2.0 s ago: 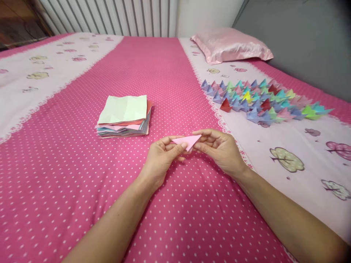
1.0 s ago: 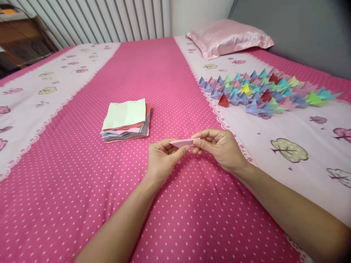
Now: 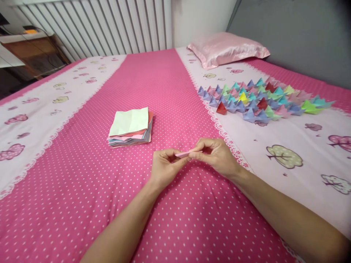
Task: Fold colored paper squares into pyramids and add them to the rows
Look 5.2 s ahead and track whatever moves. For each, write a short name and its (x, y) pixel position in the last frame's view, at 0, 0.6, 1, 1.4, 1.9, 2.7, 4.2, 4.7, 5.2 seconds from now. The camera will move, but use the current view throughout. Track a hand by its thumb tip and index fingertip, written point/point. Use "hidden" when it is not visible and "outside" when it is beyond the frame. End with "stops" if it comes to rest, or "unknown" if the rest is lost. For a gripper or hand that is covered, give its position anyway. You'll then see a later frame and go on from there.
pink folded origami paper: (183, 153) (183, 149) (184, 151) (181, 145) (187, 156) (186, 155) (189, 155) (194, 153) (183, 152)
left hand: (194, 158)/(189, 160) (189, 153)/(186, 153) (189, 154)/(187, 154) (182, 148)/(180, 148) (191, 158)/(190, 161) (187, 152)/(188, 158) (186, 149)/(194, 155) (203, 165)/(201, 148) (188, 151)/(194, 147)
right hand: (190, 155)/(192, 155) (191, 151)/(188, 149) (193, 153)/(190, 151) (200, 147)/(191, 142) (190, 154)/(186, 147) (191, 147)/(190, 149) (190, 155)/(182, 145) (199, 151)/(188, 149) (190, 152)/(178, 146)

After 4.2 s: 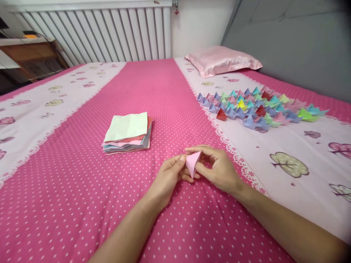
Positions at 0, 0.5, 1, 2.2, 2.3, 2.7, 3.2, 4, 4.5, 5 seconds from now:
pink folded origami paper: (192, 162) (199, 160) (186, 158) (191, 161) (192, 161) (191, 157) (187, 155) (190, 157) (191, 154) (193, 158)
left hand: (190, 156)/(198, 162) (210, 174)/(205, 155) (193, 158)/(197, 153) (195, 164)/(189, 156) (196, 164)/(190, 155) (194, 160)/(188, 147) (192, 158)/(189, 159) (194, 164)/(189, 162) (191, 158)/(193, 156) (192, 165)/(194, 161)
right hand: (194, 162)/(185, 151) (203, 157)/(192, 155) (193, 159)/(182, 152) (199, 158)/(189, 158) (202, 156)/(190, 157) (189, 162)/(191, 151) (191, 161)/(191, 155) (194, 156)/(189, 156) (196, 154)/(192, 152) (197, 157)/(193, 158)

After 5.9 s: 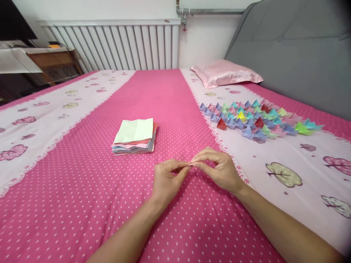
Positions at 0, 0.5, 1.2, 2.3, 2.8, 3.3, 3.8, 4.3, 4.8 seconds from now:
pink folded origami paper: (190, 164) (191, 166) (190, 156) (188, 164) stops
left hand: (190, 167)/(192, 165) (193, 168)/(193, 166) (187, 158)/(188, 155) (187, 165)/(188, 165) (185, 166)/(188, 166) (182, 164)/(185, 163) (176, 165)/(179, 164) (176, 167)/(183, 166) (178, 168)/(182, 166)
right hand: (194, 164)/(191, 163) (194, 163)/(192, 167) (194, 162)/(192, 148) (190, 166)/(188, 165) (191, 167)/(188, 167) (194, 163)/(192, 164) (198, 167)/(197, 167) (196, 166)/(191, 162) (195, 167)/(193, 161)

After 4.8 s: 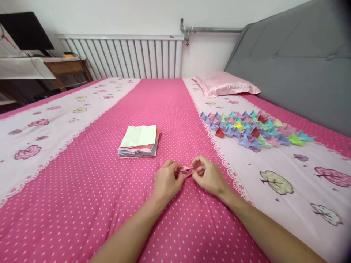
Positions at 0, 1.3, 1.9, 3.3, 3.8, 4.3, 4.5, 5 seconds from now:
left hand: (179, 173)/(183, 171) (185, 176)/(184, 172) (185, 173)/(186, 173) (196, 176)/(197, 160) (197, 176)/(199, 162) (191, 169)/(194, 165) (187, 165)/(190, 162) (186, 163)/(188, 161)
right hand: (194, 172)/(192, 167) (194, 178)/(190, 175) (196, 176)/(187, 176) (190, 176)/(184, 172) (190, 175)/(193, 179) (193, 171)/(194, 175) (190, 172)/(189, 166) (195, 171)/(190, 168)

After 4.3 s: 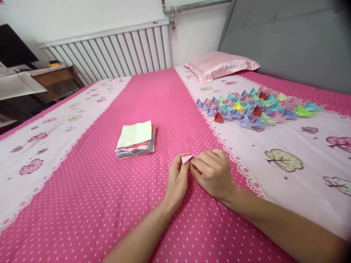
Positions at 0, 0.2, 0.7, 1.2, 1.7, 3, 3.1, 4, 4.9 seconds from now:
pink folded origami paper: (186, 159) (182, 158) (183, 156) (182, 159) (183, 158) (184, 163) (185, 163) (188, 172) (165, 170)
left hand: (189, 160)/(192, 156) (183, 157)/(186, 154) (182, 155)/(185, 153) (188, 158)/(187, 153) (188, 162)/(187, 151) (185, 161)/(185, 162) (187, 161)/(187, 163) (188, 171)/(184, 162) (162, 156)/(172, 157)
right hand: (191, 162)/(193, 166) (188, 164)/(186, 158) (193, 162)/(187, 160) (191, 163)/(191, 166) (188, 162)/(189, 166) (190, 162)/(184, 162) (190, 163)/(186, 163) (190, 170)/(191, 163) (176, 179)/(174, 170)

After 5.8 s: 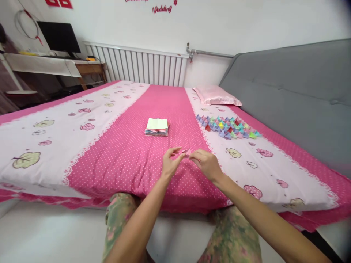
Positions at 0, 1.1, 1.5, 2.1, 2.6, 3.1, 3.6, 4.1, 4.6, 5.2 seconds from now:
pink folded origami paper: (185, 153) (217, 131) (216, 130) (216, 134) stops
pale green paper square: (157, 123) (157, 123) (157, 123) (157, 123) (157, 123) (157, 125) (159, 124) (181, 152) stops
left hand: (185, 153)/(182, 148) (170, 154)/(166, 146) (170, 154)/(167, 146) (171, 155)/(169, 149) (162, 133)/(160, 126) (161, 133)/(159, 130) (158, 131)/(156, 129) (188, 157)/(184, 156) (188, 158)/(187, 149) (163, 169)/(159, 157)
right hand: (190, 158)/(188, 160) (220, 132)/(218, 131) (220, 131)/(221, 128) (206, 155)/(208, 151) stops

